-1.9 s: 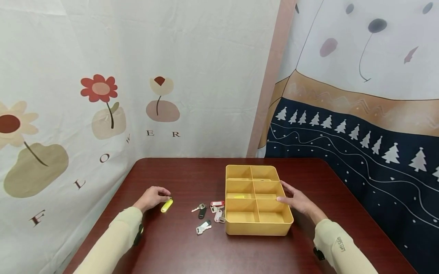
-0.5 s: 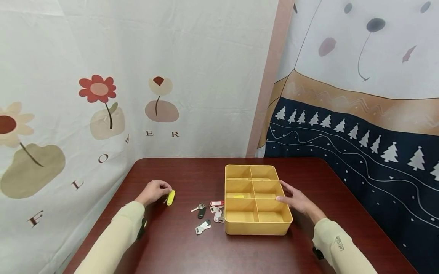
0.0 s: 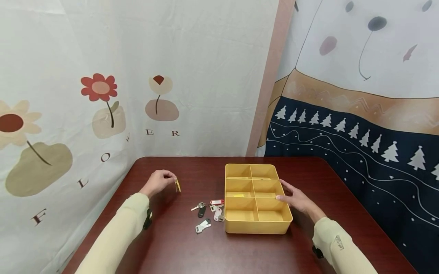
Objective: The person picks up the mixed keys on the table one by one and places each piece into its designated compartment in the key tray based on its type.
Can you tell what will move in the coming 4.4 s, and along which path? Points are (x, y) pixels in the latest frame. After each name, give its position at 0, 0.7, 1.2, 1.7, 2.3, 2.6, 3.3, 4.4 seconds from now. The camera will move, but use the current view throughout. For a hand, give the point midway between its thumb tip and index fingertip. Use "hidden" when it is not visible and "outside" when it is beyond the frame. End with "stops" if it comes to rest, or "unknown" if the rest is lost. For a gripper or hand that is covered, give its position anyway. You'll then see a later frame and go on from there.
key with yellow tag: (178, 185) (185, 174) (194, 169) (203, 166) (217, 164) (226, 167) (243, 175) (243, 194)
left hand: (169, 181) (177, 170) (186, 164) (196, 161) (212, 159) (221, 160) (238, 169) (228, 163)

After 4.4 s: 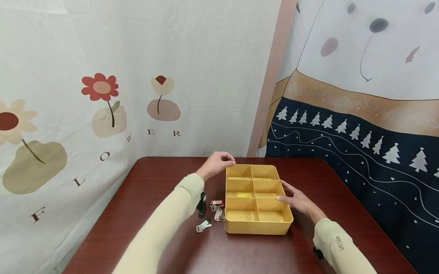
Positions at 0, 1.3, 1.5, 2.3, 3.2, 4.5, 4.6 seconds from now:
key with red tag: (217, 203) (217, 203) (217, 203) (217, 203) (218, 203) (211, 188) (212, 187)
left hand: (229, 164) (210, 173) (207, 178) (205, 198) (206, 206) (207, 182) (207, 180)

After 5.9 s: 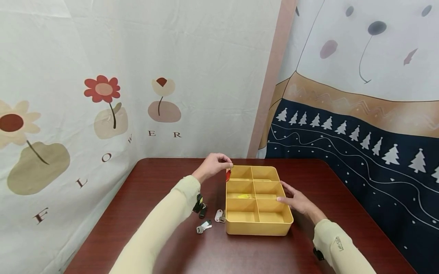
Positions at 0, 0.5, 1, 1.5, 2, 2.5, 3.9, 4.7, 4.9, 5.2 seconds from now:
key with red tag: (228, 175) (240, 173) (254, 174) (263, 191) hidden hidden hidden hidden hidden hidden
left hand: (226, 166) (239, 163) (254, 165) (264, 172) (254, 168) (240, 165) (215, 173) (209, 192) (209, 200) (211, 210)

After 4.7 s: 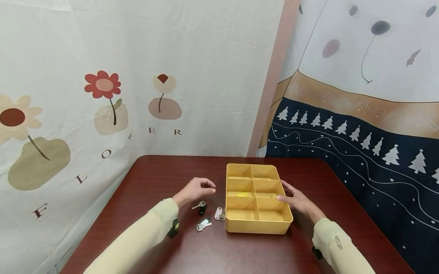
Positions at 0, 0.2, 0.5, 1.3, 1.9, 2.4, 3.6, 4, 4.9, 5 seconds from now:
key with pink tag: (219, 214) (219, 214) (219, 214) (221, 215) (221, 215) (218, 210) (221, 186) (226, 184) (250, 183) (253, 184)
left hand: (209, 190) (210, 198) (211, 208) (213, 217) (212, 218) (211, 208) (216, 181) (222, 178) (246, 177) (249, 178)

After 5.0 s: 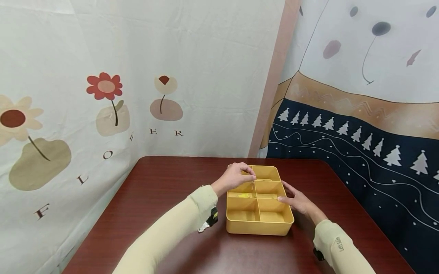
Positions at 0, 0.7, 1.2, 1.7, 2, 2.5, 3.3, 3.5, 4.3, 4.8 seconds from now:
key with pink tag: (254, 185) (272, 199) (266, 219) stops
left hand: (250, 179) (269, 194) (274, 200) (267, 192) (261, 187) (251, 179) (228, 175) (221, 176) (204, 187) (201, 195)

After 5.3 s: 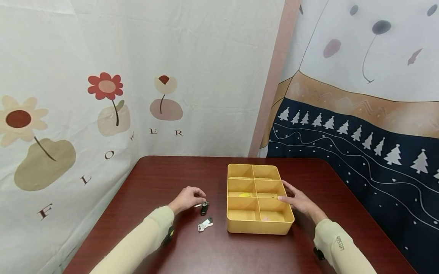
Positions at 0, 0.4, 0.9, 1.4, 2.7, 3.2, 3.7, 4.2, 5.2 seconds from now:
key with black tag: (204, 208) (204, 209) (204, 210) (204, 209) (209, 195) (209, 188) (213, 185) (221, 184) (239, 195)
left hand: (199, 200) (200, 203) (201, 205) (201, 205) (202, 190) (203, 183) (207, 181) (215, 178) (235, 189)

